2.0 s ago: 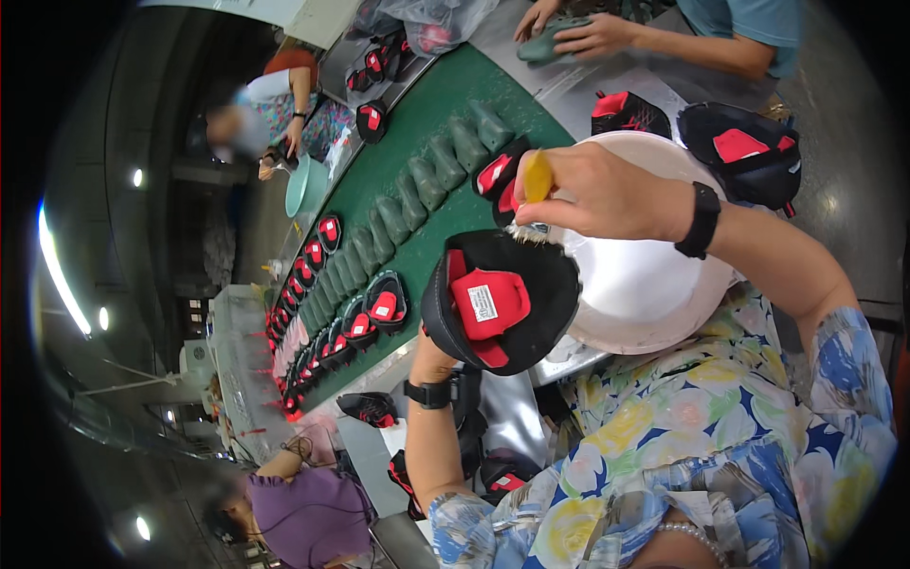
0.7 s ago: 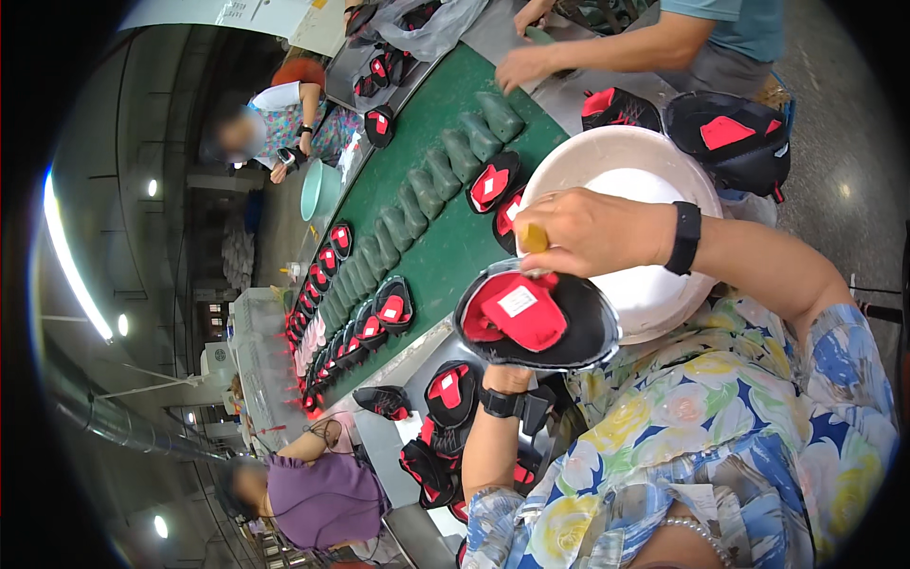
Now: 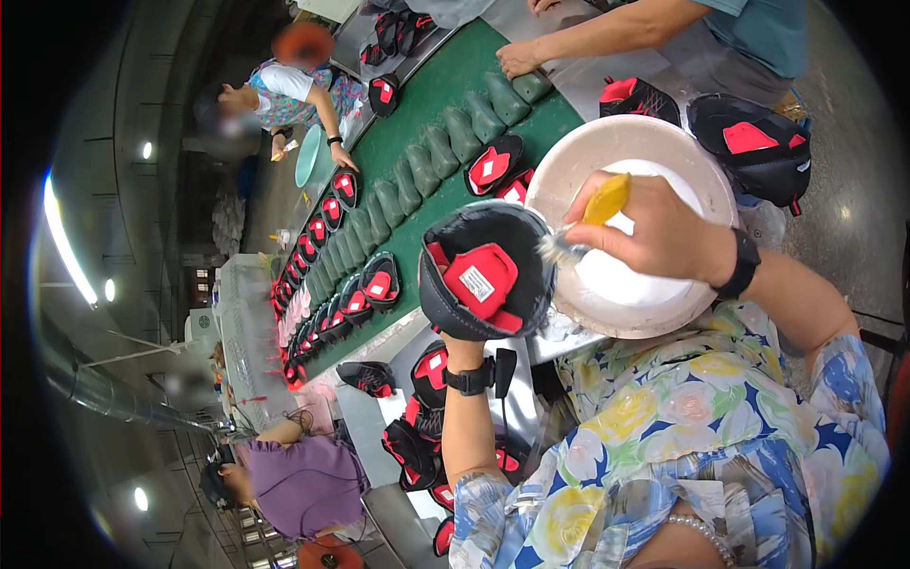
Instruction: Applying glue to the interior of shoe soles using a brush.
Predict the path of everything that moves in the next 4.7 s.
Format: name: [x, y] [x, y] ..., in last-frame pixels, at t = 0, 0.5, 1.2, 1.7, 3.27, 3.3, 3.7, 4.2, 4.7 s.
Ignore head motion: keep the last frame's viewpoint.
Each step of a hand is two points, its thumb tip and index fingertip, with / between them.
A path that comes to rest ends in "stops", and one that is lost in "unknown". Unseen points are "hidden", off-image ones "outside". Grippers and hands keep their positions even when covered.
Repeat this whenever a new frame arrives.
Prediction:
yellow-handled glue brush: [591, 218] [525, 221] [616, 197] [627, 231] [627, 168] [629, 162] [592, 247] [613, 181] [618, 185]
black and red shoe upper: [486, 273] [519, 295] [388, 242] [391, 252] stops
black and red shoe upper: [493, 165] [493, 165] [493, 165] [391, 216] [520, 196] [525, 202] [623, 275] [582, 268] [524, 237]
left hand: [483, 286]/[449, 253] [495, 278]/[486, 249] [396, 267]/[380, 252] [441, 234]/[434, 223] [479, 239]/[459, 216] [482, 240]/[465, 216] [560, 263]/[582, 236] [518, 257]/[528, 228] [530, 251]/[480, 212]
right hand: [578, 253]/[583, 233] [524, 236]/[526, 215] [609, 211]/[614, 203] [623, 250]/[626, 237] [607, 176]/[614, 186] [611, 176]/[618, 179] [586, 259]/[582, 237] [604, 212]/[609, 194] [606, 212]/[610, 193]

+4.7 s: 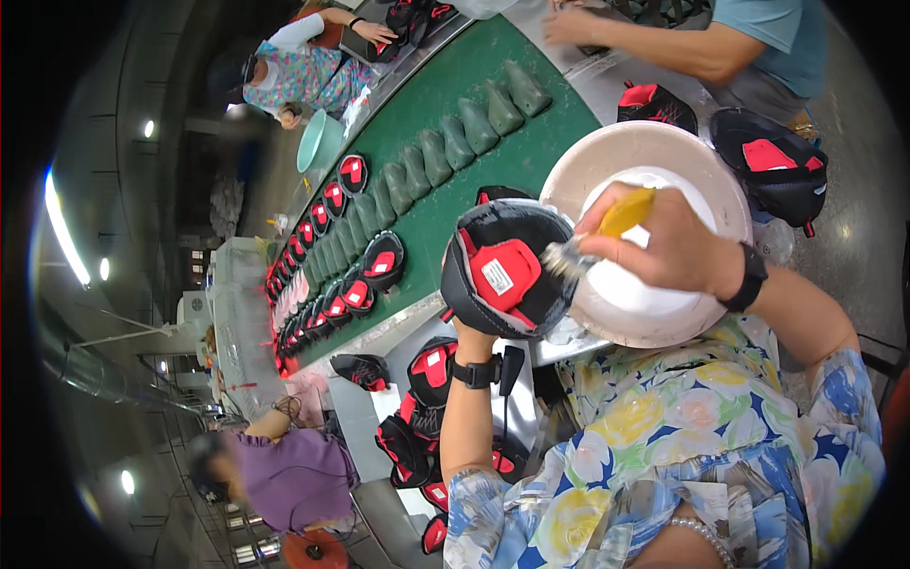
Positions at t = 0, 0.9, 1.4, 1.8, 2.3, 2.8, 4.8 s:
yellow-handled glue brush: [604, 229] [643, 211] [625, 206] [637, 234] [602, 132] [642, 164] [628, 262]
black and red shoe upper: [508, 269] [422, 241] [402, 246] stops
black and red shoe upper: [500, 195] [500, 195] [476, 221] [531, 250] [528, 254] [518, 202] [527, 245]
left hand: [514, 277]/[467, 234] [388, 278]/[380, 279] [478, 227]/[456, 212] [525, 264]/[534, 237] [477, 243]/[469, 211] [519, 244]/[489, 211] [528, 263]/[497, 231]
right hand: [589, 256]/[595, 236] [630, 224]/[638, 222] [614, 229]/[622, 222] [637, 257]/[641, 241] [598, 155]/[608, 138] [625, 168]/[634, 170] [614, 276]/[621, 259]

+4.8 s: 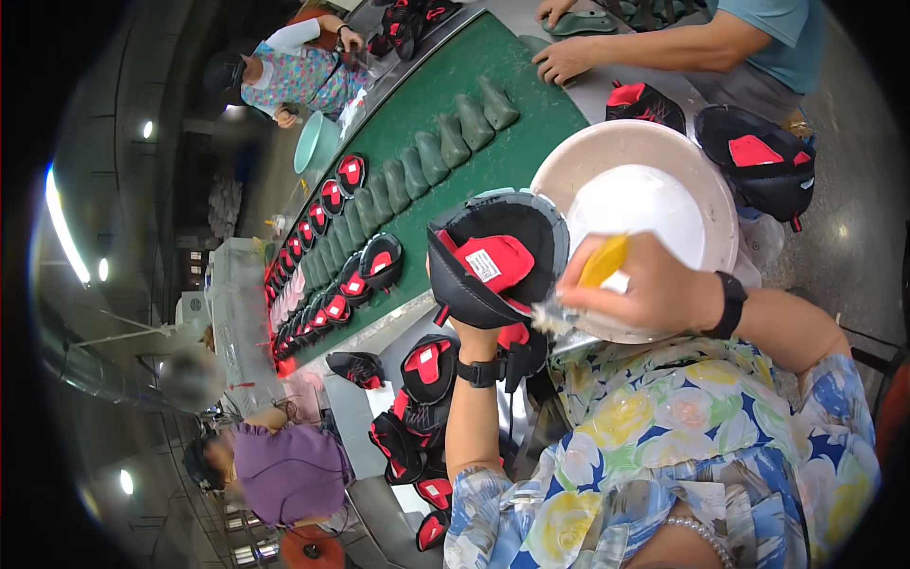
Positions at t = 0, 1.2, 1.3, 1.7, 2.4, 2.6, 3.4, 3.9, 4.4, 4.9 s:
yellow-handled glue brush: [589, 279] [600, 278] [615, 252] [599, 260] [649, 204] [643, 204] [643, 152] [634, 201] [620, 193] [658, 210]
black and red shoe upper: [498, 259] [397, 253] stops
black and red shoe upper: [520, 346] [528, 338] [519, 339] [513, 302] [491, 300] [490, 306] [534, 234] [535, 233] [559, 229] [603, 298]
left hand: [502, 275]/[472, 244] [509, 335]/[492, 296] [487, 336]/[467, 307] [522, 361]/[531, 338] [489, 303]/[478, 285] [486, 295]/[478, 281] [537, 262]/[481, 213] [517, 246]/[457, 220] [534, 255]/[468, 241] [538, 262]/[571, 236]
right hand: [574, 293]/[582, 275] [604, 288]/[608, 275] [617, 270]/[623, 258] [606, 279]/[610, 262] [648, 221]/[652, 208] [643, 221]/[647, 208] [625, 173]/[645, 157] [619, 203]/[623, 205] [601, 199]/[614, 203] [636, 238]/[640, 216]

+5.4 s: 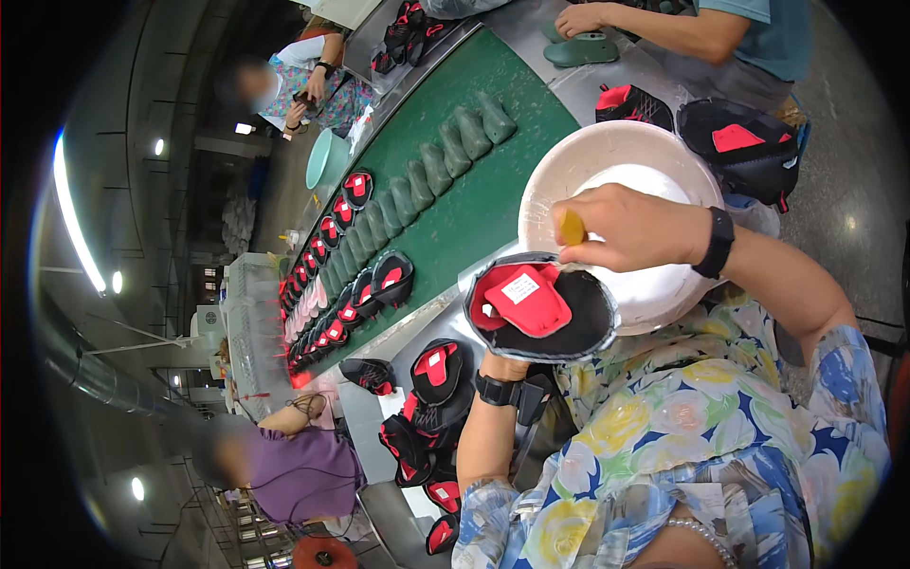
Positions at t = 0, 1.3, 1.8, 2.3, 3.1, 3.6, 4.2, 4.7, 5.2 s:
yellow-handled glue brush: [570, 235] [614, 197] [612, 193] [622, 204] [618, 177] [586, 142] [596, 199] [596, 202] [591, 237]
black and red shoe upper: [542, 306] [413, 241] [404, 247] stops
black and red shoe upper: [438, 370] [438, 370] [454, 353] [438, 305] [485, 310] [516, 247] [489, 242] [557, 280] [562, 271]
left hand: [506, 287]/[532, 260] [434, 260]/[422, 252] [439, 353]/[436, 330] [435, 328]/[418, 313] [468, 314]/[454, 285] [509, 272]/[483, 244] [480, 260]/[456, 244] [565, 285]/[563, 243] [577, 267]/[592, 246]
right hand: [570, 261]/[577, 238] [605, 205]/[610, 198] [606, 205]/[613, 201] [619, 219]/[624, 210] [611, 197]/[616, 181] [569, 164]/[586, 148] [580, 214]/[588, 207] [590, 231]/[589, 216] [586, 245]/[583, 231]

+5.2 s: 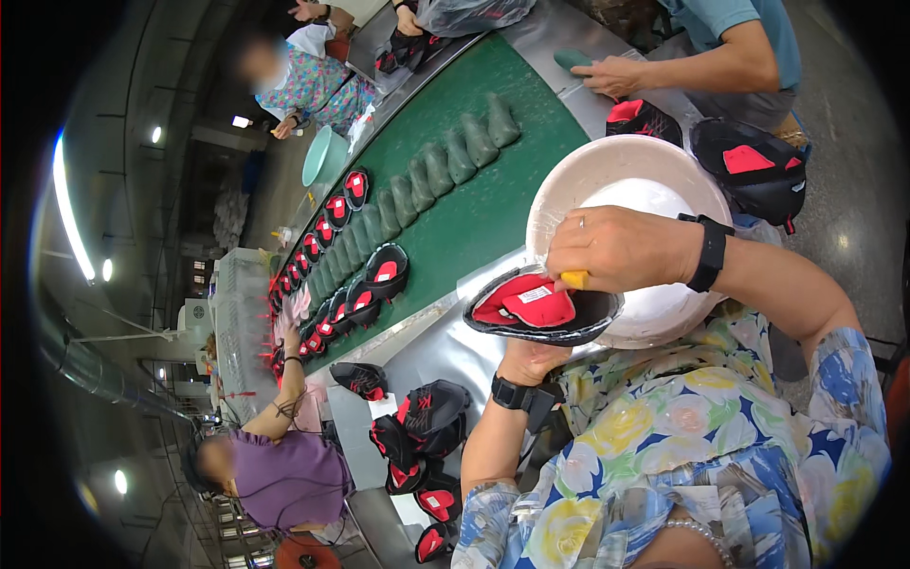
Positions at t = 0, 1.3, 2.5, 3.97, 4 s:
yellow-handled glue brush: [572, 279] [626, 197] [643, 191] [626, 198] [631, 196]
black and red shoe upper: [542, 306] [461, 282] [411, 257] stops
black and red shoe upper: [360, 380] [360, 380] [356, 376] [508, 242] [508, 253]
left hand: [558, 300]/[574, 278] [449, 312]/[442, 297] [367, 389]/[353, 385] [489, 251]/[461, 226] [481, 255]/[465, 231]
right hand: [565, 286]/[563, 272] [606, 214]/[612, 206] [634, 196]/[640, 193] [606, 214]/[613, 197] [610, 212]/[615, 196]

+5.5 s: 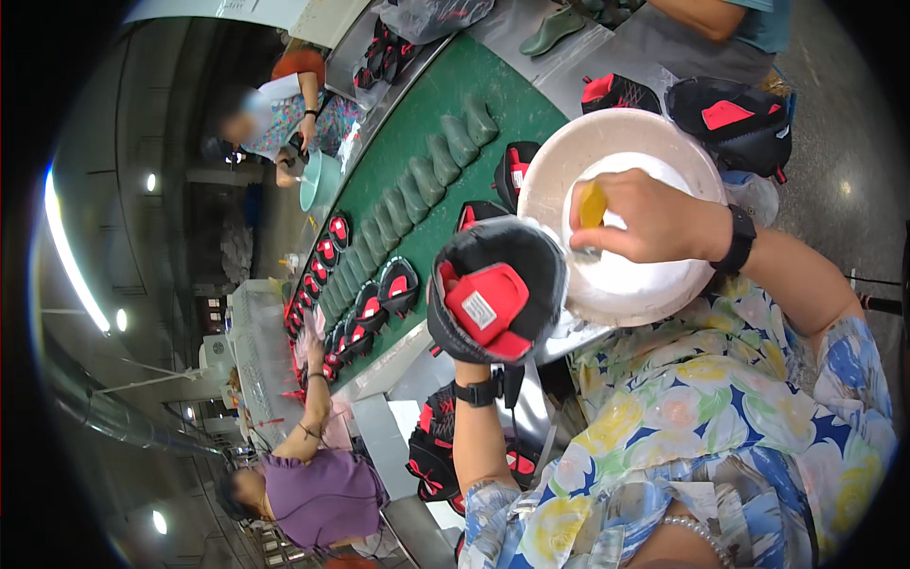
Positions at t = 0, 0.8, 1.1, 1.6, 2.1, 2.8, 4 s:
yellow-handled glue brush: [590, 216] [621, 191] [633, 183] [606, 184] [632, 181] [594, 149] [597, 199]
black and red shoe upper: [496, 290] [404, 271] [414, 253] stops
black and red shoe upper: [481, 215] [481, 215] [481, 215] [485, 252] [500, 271] [496, 220] [558, 282]
left hand: [453, 296]/[441, 271] [427, 277]/[414, 268] [411, 281]/[396, 276] [483, 272]/[466, 250] [487, 276]/[483, 255] [493, 226]/[468, 200] [508, 281]/[529, 246]
right hand: [579, 253]/[586, 232] [613, 198]/[618, 191] [624, 191]/[633, 186] [599, 207]/[620, 200] [631, 197]/[632, 181] [576, 162]/[593, 156] [596, 220]/[604, 202]

